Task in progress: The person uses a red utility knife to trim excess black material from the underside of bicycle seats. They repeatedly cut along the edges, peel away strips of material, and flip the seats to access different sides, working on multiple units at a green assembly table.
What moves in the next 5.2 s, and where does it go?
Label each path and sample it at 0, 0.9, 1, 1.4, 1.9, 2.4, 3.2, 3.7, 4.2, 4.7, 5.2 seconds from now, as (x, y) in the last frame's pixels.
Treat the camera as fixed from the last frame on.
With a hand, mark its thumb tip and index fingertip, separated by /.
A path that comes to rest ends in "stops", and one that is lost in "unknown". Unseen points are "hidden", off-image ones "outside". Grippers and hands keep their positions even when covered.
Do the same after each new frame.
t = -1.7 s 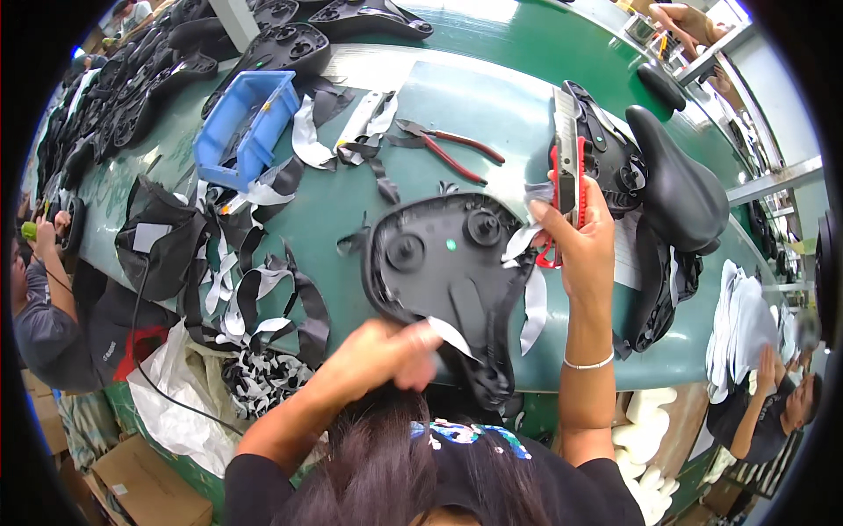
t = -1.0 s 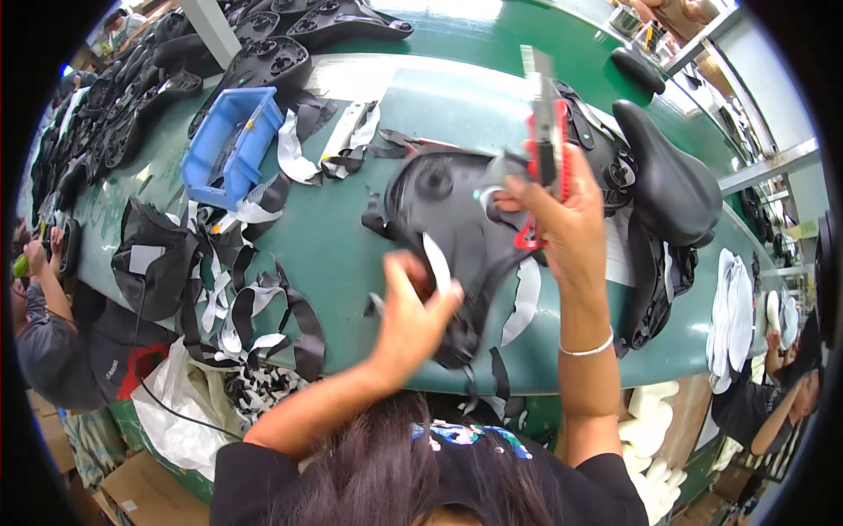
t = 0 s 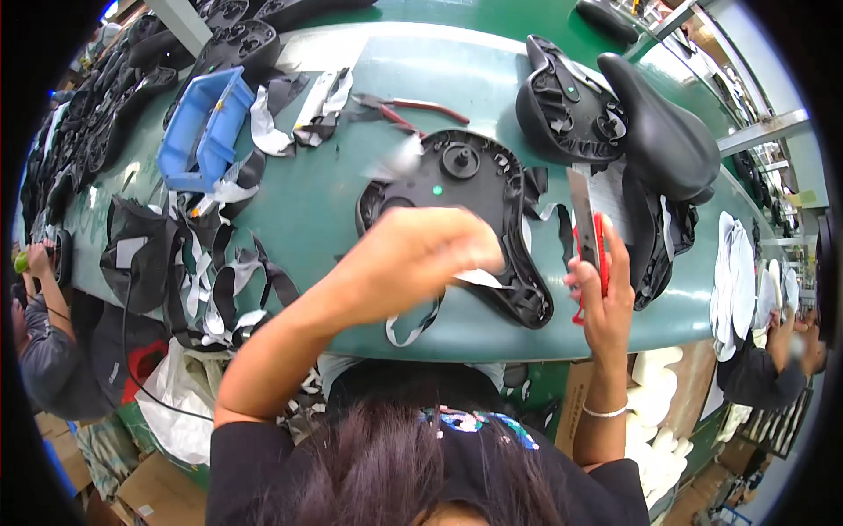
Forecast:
red utility knife: (589, 250) (576, 311) (577, 300) (514, 257) (476, 201) (531, 253) (540, 229) (657, 70) outside outside (559, 247)
black bicycle seat: (461, 204) (461, 204) (461, 204) (461, 204) (430, 213) (441, 226) (431, 212) (394, 57) outside stops
black bicycle seat: (606, 20) (606, 20) (606, 20) (606, 20) (606, 20) (606, 20) (606, 20) (606, 20) (606, 20) outside (421, 188)
left hand: (465, 241)/(481, 239) (487, 232)/(485, 222) (478, 240)/(474, 232) (420, 138)/(432, 133) (397, 162)/(376, 146) (463, 209)/(445, 210) (303, 142)/(280, 121) (334, 64)/(361, 76) (458, 153)/(455, 147) (438, 111)/(443, 107) (395, 140)/(403, 134)
right hand: (576, 265)/(591, 222) (575, 328)/(571, 290) (561, 318)/(564, 277) (534, 285)/(512, 242) (487, 226)/(481, 189) (533, 273)/(529, 225) (531, 250)/(539, 209) (607, 67)/(613, 62) outside outside (526, 284)/(542, 232)

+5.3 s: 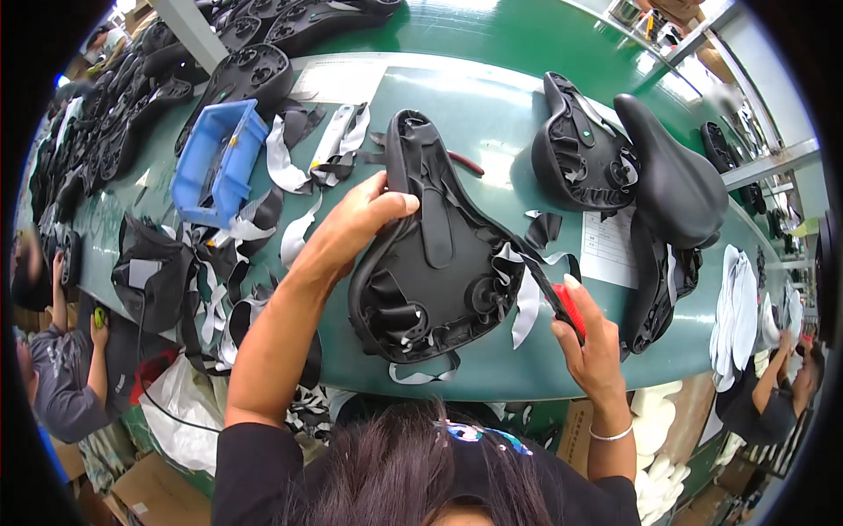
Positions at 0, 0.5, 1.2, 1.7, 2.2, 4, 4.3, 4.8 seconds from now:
red utility knife: (560, 302) (512, 307) (573, 237) (499, 288) (492, 306) (563, 387) (628, 268) (533, 297)
black bicycle seat: (432, 256) (418, 272) (403, 306) (402, 319) (393, 315) (393, 315) (425, 278) (418, 27)
black bicycle seat: (584, 153) (584, 153) (584, 153) (584, 153) (584, 153) (584, 153) (584, 153) (492, 207)
black trim strip: hidden hidden hidden (450, 225) (355, 191) hidden hidden hidden
left hand: (410, 199)/(419, 189) (402, 204)/(408, 207) (381, 290)/(350, 243) (459, 225)/(448, 233) (402, 205)/(409, 218) (389, 234)/(375, 222) (381, 214)/(382, 216) (396, 195)/(418, 201)
right hand: (544, 324)/(561, 281) (517, 340)/(519, 297) (537, 267)/(559, 221) (512, 331)/(507, 285) (504, 341)/(508, 294) (532, 405)/(550, 375) (602, 273)/(615, 252) (517, 307)/(513, 284)

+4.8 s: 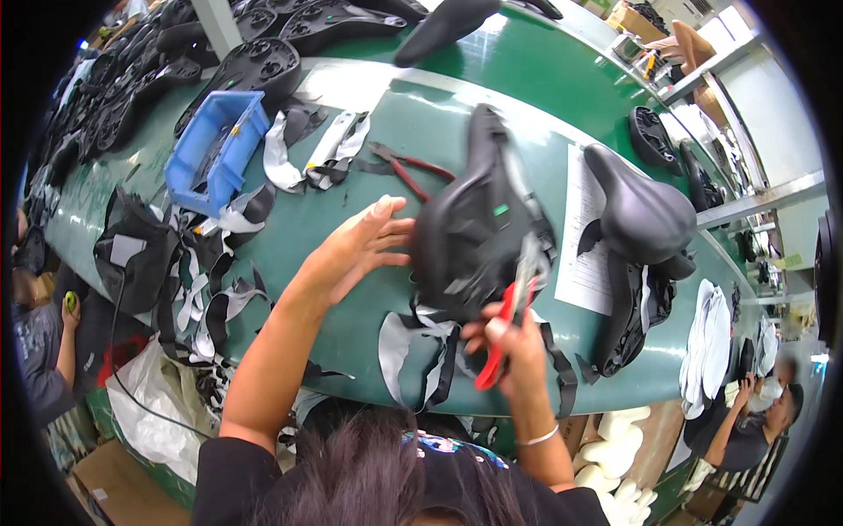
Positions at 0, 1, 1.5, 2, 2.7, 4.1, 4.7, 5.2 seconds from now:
red utility knife: (511, 316) (514, 365) (511, 274) (481, 338) (468, 333) (515, 305) (509, 389) (535, 357)
black bicycle seat: (481, 226) (371, 317) (396, 355) (391, 354) (386, 294) (427, 328) (434, 343) (413, 333)
left hand: (391, 204)/(409, 214) (340, 256)/(340, 243) (424, 315)/(410, 278) (430, 317)/(400, 331) (415, 175)/(404, 188) (407, 231)/(426, 221) (179, 21)/(197, 40) (416, 270)/(406, 256)
right hand: (494, 324)/(493, 302) (482, 377)/(508, 334) (483, 303)/(503, 256) (496, 377)/(485, 336) (470, 356)/(484, 317) (536, 336)/(527, 297) (495, 414)/(518, 371) (525, 363)/(541, 342)

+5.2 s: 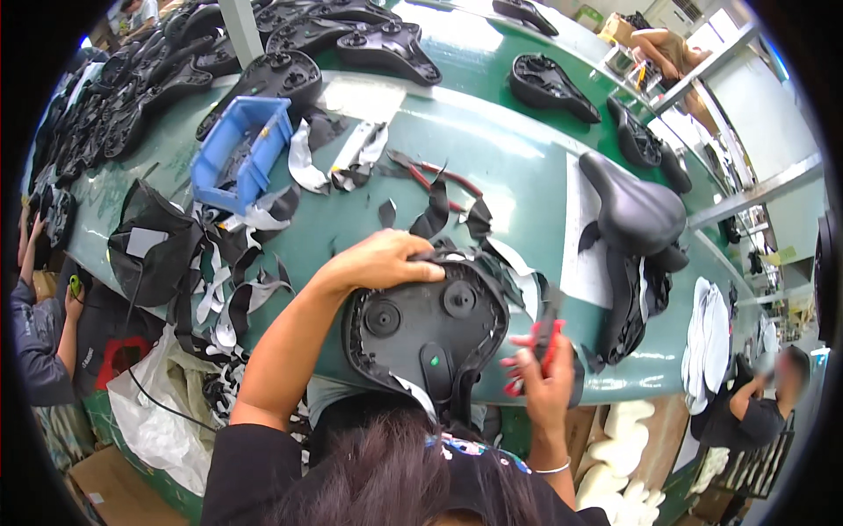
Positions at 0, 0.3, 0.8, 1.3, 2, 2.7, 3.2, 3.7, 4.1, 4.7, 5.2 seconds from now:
red utility knife: (544, 342) (615, 227) (537, 99) (525, 89) (543, 299) (537, 312) (517, 268) (497, 329) (508, 284) (500, 273) (496, 342)
black bicycle seat: (428, 326) (433, 44) (358, 48) (358, 48) (358, 48) (358, 48) (358, 48) (358, 48) (358, 48) (358, 48) hidden
black bicycle seat: (551, 87) (551, 87) (551, 87) (497, 42) (444, 250) (415, 306) (425, 319) (436, 293) (430, 303) (424, 302) (414, 297)
black trim strip: hidden hidden hidden hidden hidden hidden (488, 277) (429, 214) hidden hidden hidden
left hand: (431, 265)/(421, 253) (469, 266)/(464, 253) (485, 225)/(473, 232) (486, 219)/(478, 228) (439, 210)/(444, 205) (382, 264)/(370, 241) (481, 288)/(474, 265) (416, 185)/(430, 188) (450, 252)/(457, 231) (459, 240)/(452, 238) (368, 148)/(404, 175)
right hand: (535, 347)/(549, 329) (592, 226)/(607, 214) (523, 88)/(532, 87) (516, 82)/(522, 83) (533, 313)/(541, 271) (503, 338)/(538, 292) (502, 295)/(526, 247) (495, 357)/(509, 314) (515, 312)/(517, 278) (505, 302)/(510, 263) (508, 371)/(512, 333)

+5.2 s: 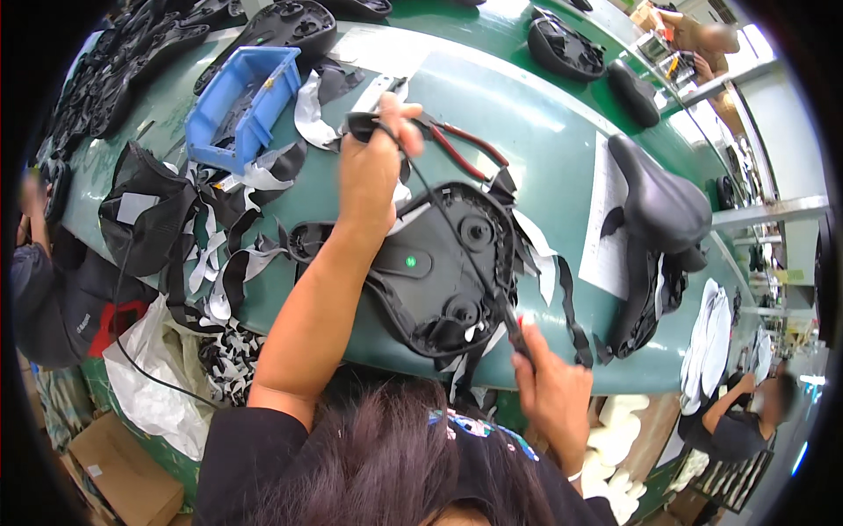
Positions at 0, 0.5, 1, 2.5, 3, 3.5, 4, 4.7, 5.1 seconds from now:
red utility knife: (511, 326) (513, 245) (529, 265) (526, 302) (605, 127) (494, 34) (608, 110) (610, 100) (556, 44)
black bicycle seat: (428, 270) (428, 270) (441, 291) (427, 309) outside stops
black bicycle seat: (566, 49) (566, 49) (566, 49) (566, 49) (566, 49) outside (482, 58) (480, 66) (458, 42)
black bicycle seat: (632, 95) (632, 95) (632, 95) (632, 95) (632, 95) (632, 95) (632, 95) (632, 95) outside
left hand: (393, 105)/(431, 137) (343, 310)/(376, 352) (438, 228)/(422, 205) (415, 225)/(388, 206) (481, 124)/(482, 120) (476, 127)/(473, 124) (460, 105)/(459, 103) stops
right hand: (520, 358)/(528, 319) (542, 264)/(515, 236) (549, 291)/(539, 252) (489, 327)/(529, 277) (577, 126)/(589, 114) (484, 27)/(488, 29) (605, 91)/(597, 81) (599, 75)/(600, 74) (552, 26)/(555, 33)

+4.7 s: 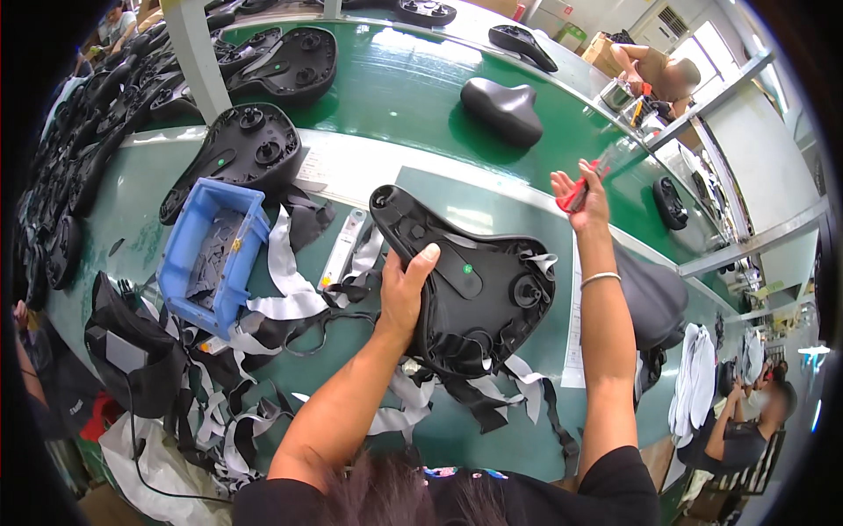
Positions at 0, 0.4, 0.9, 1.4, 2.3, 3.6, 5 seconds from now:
red utility knife: (584, 188) (526, 127) (618, 359) (522, 396) (571, 371) (491, 420) (504, 446)
black bicycle seat: (472, 287) (456, 272) (481, 349) (445, 418) (401, 423) (418, 435) (426, 442)
black bicycle seat: (502, 110) (489, 98) (559, 285) stops
left hand: (429, 248)/(430, 237) (435, 252)/(431, 240) (449, 262)/(470, 271) (456, 329)/(450, 327) (344, 402)/(290, 374) (419, 368)/(396, 368) (476, 387)/(465, 383)
right hand: (574, 163)/(573, 157) (522, 109)/(524, 113) (602, 360)/(615, 336) (533, 417)/(521, 398) (546, 383)/(567, 345) (500, 458)/(503, 425) (514, 467)/(516, 440)

